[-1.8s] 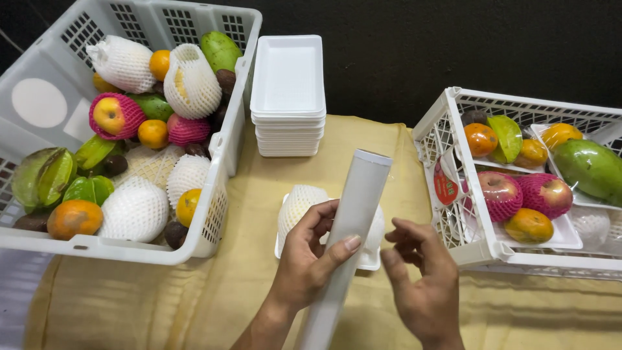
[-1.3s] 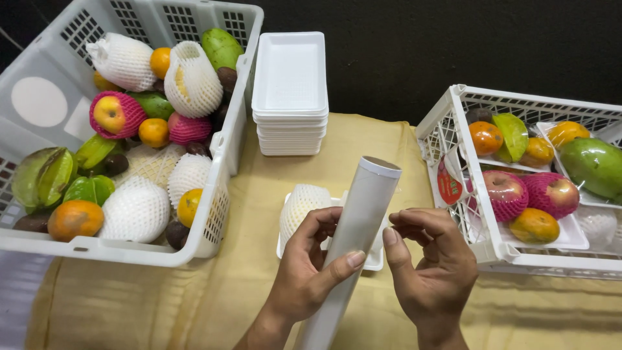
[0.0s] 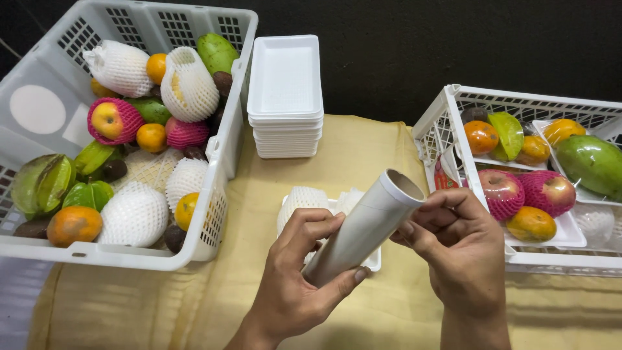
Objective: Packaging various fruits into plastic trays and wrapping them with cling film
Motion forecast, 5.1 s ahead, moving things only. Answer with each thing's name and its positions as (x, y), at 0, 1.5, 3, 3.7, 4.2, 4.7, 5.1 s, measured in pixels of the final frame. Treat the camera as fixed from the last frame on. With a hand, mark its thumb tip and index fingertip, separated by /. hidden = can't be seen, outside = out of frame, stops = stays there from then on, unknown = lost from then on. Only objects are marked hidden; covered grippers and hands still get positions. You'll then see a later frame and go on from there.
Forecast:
roll of cling film: (356, 236) (340, 250) (357, 242) (352, 236) (336, 256) (330, 255) (326, 254)
left hand: (361, 273)/(344, 222) (340, 246)/(350, 212) (353, 280)/(345, 223) (347, 271)/(340, 214) (335, 244)/(347, 209) (341, 235)/(346, 198) (355, 243)/(347, 218)
right hand: (403, 227)/(425, 207) (401, 218)/(405, 212) (407, 249)/(399, 250) (403, 237)/(407, 245) (403, 224)/(402, 226) (372, 219)/(366, 224) (383, 202)/(379, 210)

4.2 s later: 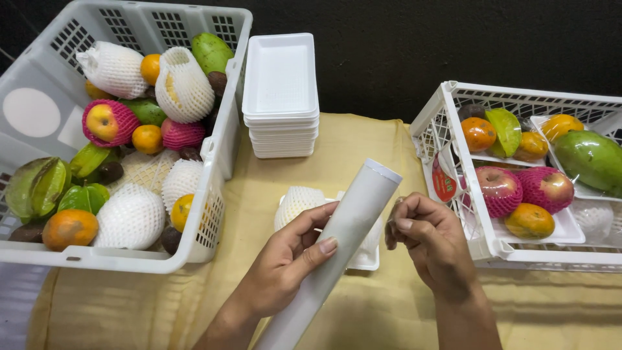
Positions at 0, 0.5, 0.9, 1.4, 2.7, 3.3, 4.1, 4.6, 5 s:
roll of cling film: (332, 255) (326, 254) (324, 253) (323, 229) (319, 236) (314, 230) (302, 226) (299, 211) (291, 220)
left hand: (332, 243)/(344, 208) (337, 234)/(343, 196) (352, 241)/(345, 216) (355, 218)/(332, 185) (341, 207)/(335, 191) (337, 202)/(319, 175) (307, 171)/(313, 167) (306, 164)/(304, 156) (287, 152)/(302, 145)
right hand: (401, 221)/(400, 224) (370, 216)/(364, 222) (381, 200)/(377, 207) (355, 233)/(347, 234) (357, 237)/(350, 246) (333, 253)/(328, 265) (331, 269)/(328, 284) (322, 291)/(318, 301) (325, 281)/(328, 299)

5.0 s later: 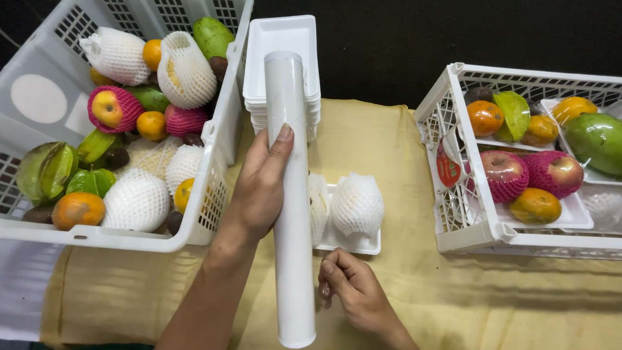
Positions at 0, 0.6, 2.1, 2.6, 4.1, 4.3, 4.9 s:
roll of cling film: (291, 199) (310, 203) (423, 212) (402, 194) (405, 153) (408, 142) (443, 149)
left hand: (285, 130)/(301, 125) (286, 166)/(296, 173) (279, 148)/(289, 153) (281, 159)/(328, 145) (312, 136)/(348, 150) (371, 193)/(396, 164) (450, 246)/(468, 234)
right hand: (326, 262)/(328, 279) (313, 251)/(332, 213) (413, 230)/(410, 202) (386, 219)/(383, 174) (377, 176)/(404, 134) (377, 168)/(400, 121) (411, 162)/(425, 122)

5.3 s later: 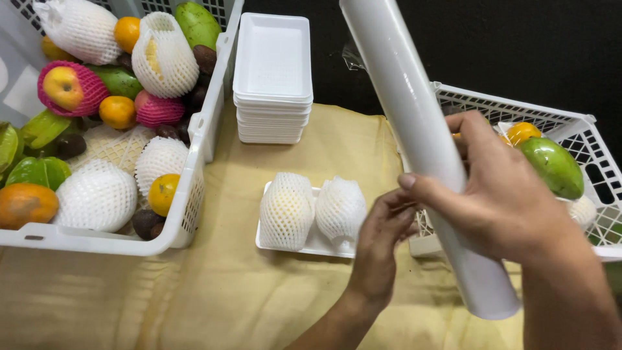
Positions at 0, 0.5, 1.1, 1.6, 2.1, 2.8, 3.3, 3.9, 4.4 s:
roll of cling film: (430, 156) (358, 181) (307, 173) (300, 168) (297, 168) (299, 176) (301, 201) (290, 208) (291, 226)
left hand: (408, 211)/(414, 192) (362, 206)/(372, 189) (309, 172)/(316, 172) (333, 179)/(326, 170) (328, 179)/(322, 168) (324, 197)/(321, 171) (312, 220)/(322, 201) (326, 207)/(300, 170) (315, 233)/(301, 209)
right hand: (408, 184)/(433, 138) (350, 213)/(375, 173) (340, 247)/(344, 228) (329, 276)/(329, 268) (331, 269)/(330, 276) (357, 261)/(342, 241) (336, 250)/(335, 258) (334, 258)/(331, 267) (344, 267)/(332, 240)

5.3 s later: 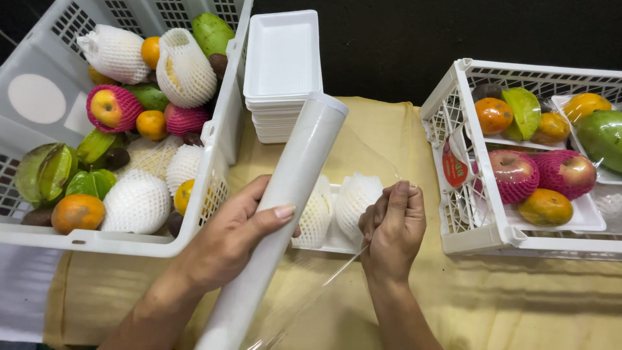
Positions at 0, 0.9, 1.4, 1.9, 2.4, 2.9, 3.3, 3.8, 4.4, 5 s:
roll of cling film: (272, 226) (243, 225) (220, 220) (219, 202) (247, 193) (214, 193) (279, 217) (325, 213) (357, 201) (366, 191)
left hand: (288, 209)/(301, 201) (259, 246)/(282, 209) (238, 222)/(262, 195) (233, 198)/(261, 173) (266, 174)/(301, 172) (226, 163)/(251, 145) (269, 168)/(276, 159) (279, 175)/(300, 181) (302, 169)/(321, 190) (242, 179)/(264, 200)
right hand: (405, 182)/(387, 202) (360, 193)/(348, 160) (373, 181)/(390, 161) (403, 180)/(415, 167) (315, 247)/(282, 203) (325, 238)/(323, 242) (283, 271)/(308, 224) (287, 208)/(323, 179) (333, 198)/(341, 160) (355, 181)/(352, 158)

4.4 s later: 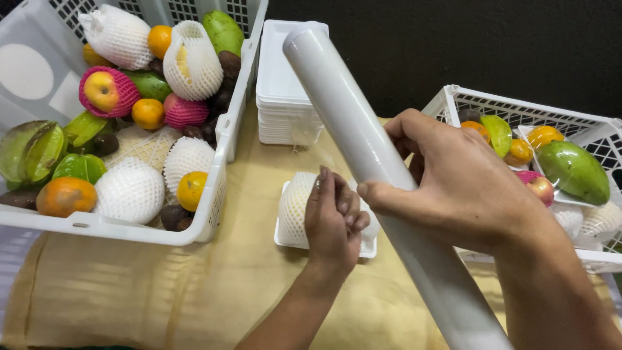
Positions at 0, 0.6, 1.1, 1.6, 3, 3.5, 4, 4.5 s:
roll of cling film: (394, 194) (382, 192) (394, 206) (413, 201) (492, 185) (480, 161) (511, 161) (556, 136)
left hand: (323, 167)/(340, 188) (262, 173)/(280, 195) (274, 176)/(289, 196) (288, 182)/(307, 200) (324, 131)/(312, 131) (322, 141)/(343, 131) (422, 226)/(426, 225) (393, 216)/(392, 219)
right hand: (376, 189)/(378, 158) (375, 181)/(369, 161) (387, 188)/(380, 177) (406, 197)/(391, 164) (475, 193)/(464, 141) (450, 161)/(441, 123) (463, 123)/(469, 99) (483, 109)/(521, 38)

